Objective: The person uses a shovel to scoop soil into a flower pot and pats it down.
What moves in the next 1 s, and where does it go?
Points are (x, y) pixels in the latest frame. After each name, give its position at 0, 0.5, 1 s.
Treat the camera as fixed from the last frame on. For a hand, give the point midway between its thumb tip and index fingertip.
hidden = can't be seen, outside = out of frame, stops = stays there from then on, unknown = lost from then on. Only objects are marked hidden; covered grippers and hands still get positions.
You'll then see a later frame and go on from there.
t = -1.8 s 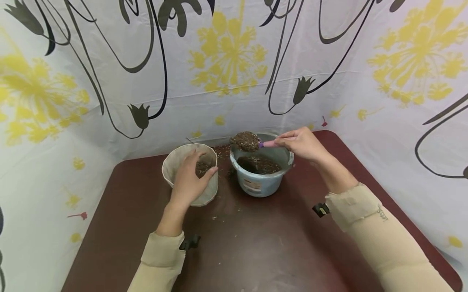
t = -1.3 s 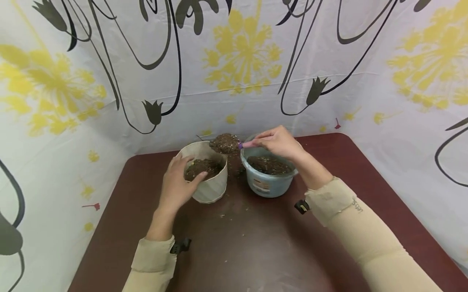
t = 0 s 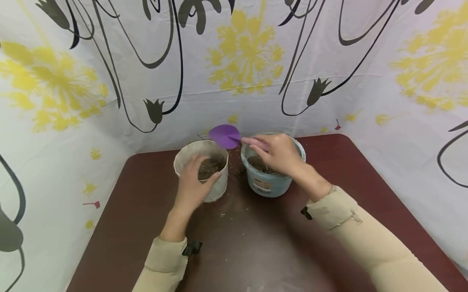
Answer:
purple shovel with pink handle: (241, 140) (288, 143) (282, 160)
left hand: (218, 166) (265, 175) (266, 175)
right hand: (254, 142) (299, 142) (290, 157)

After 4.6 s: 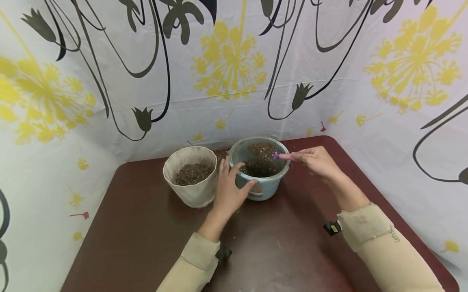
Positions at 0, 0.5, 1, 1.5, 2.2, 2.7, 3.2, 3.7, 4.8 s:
purple shovel with pink handle: (278, 156) (268, 147) (232, 149) (213, 155) (227, 140) (270, 142) (269, 156) (259, 163) (270, 162)
left hand: (254, 172) (220, 163) (190, 175) unknown
right hand: (292, 155) (283, 145) (245, 147) (224, 154) (241, 143) (284, 143) (283, 154) (268, 163) (282, 159)

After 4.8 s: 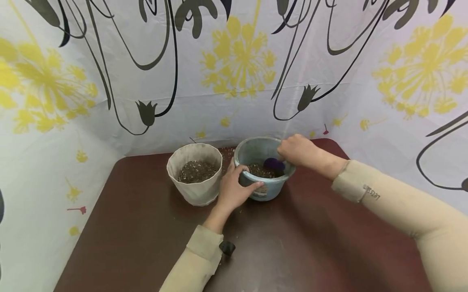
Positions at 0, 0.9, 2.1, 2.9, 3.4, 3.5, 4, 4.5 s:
purple shovel with pink handle: (277, 162) (275, 173) (285, 159) (286, 160) (287, 159) (287, 160) (282, 154) (254, 145)
left hand: (260, 178) (260, 180) (259, 178) (258, 177) (259, 177) (258, 176) (249, 167) (206, 167)
right hand: (290, 160) (288, 173) (301, 160) (300, 162) (299, 162) (299, 162) (294, 155) (266, 144)

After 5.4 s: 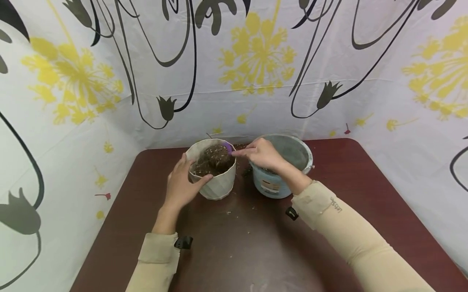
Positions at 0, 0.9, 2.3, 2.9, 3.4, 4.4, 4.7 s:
purple shovel with pink handle: (232, 152) (230, 154) (277, 155) (291, 159) (290, 172) (295, 162) (296, 161)
left hand: (207, 167) (207, 168) (273, 172) stops
right hand: (242, 151) (242, 160) (289, 156) (303, 159) (300, 170) (313, 160) (312, 160)

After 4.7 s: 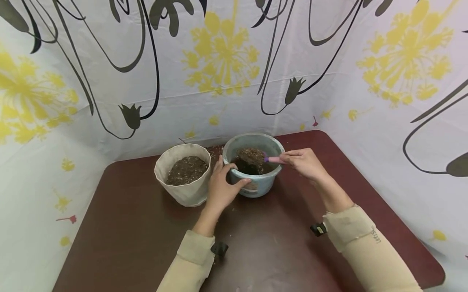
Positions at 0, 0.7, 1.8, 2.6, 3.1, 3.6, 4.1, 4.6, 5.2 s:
purple shovel with pink handle: (268, 159) (268, 159) (269, 158) (263, 153) (234, 148) (204, 156) (204, 156) (206, 154) (222, 141)
left hand: (248, 175) (248, 176) (249, 176) (227, 162) (198, 165) (180, 172) unknown
right hand: (283, 156) (283, 156) (285, 156) (278, 149) (248, 143) (211, 155) (213, 155) (216, 152) (232, 139)

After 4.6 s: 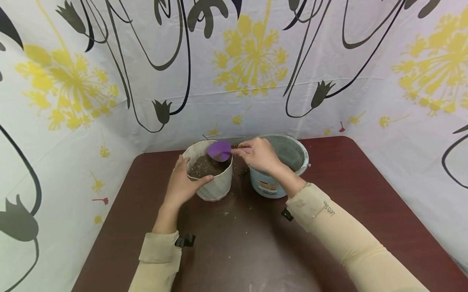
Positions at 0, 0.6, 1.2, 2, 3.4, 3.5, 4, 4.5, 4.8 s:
purple shovel with pink handle: (230, 151) (247, 139) (292, 152) (281, 164) (297, 158) (297, 158) (285, 149) (238, 151) (228, 154)
left hand: (204, 166) (208, 162) (264, 165) (271, 172) (268, 172) (267, 172) (257, 159) (208, 151) (196, 159)
right hand: (240, 150) (257, 138) (303, 151) (290, 162) (311, 159) (310, 159) (297, 149) (249, 151) (240, 155)

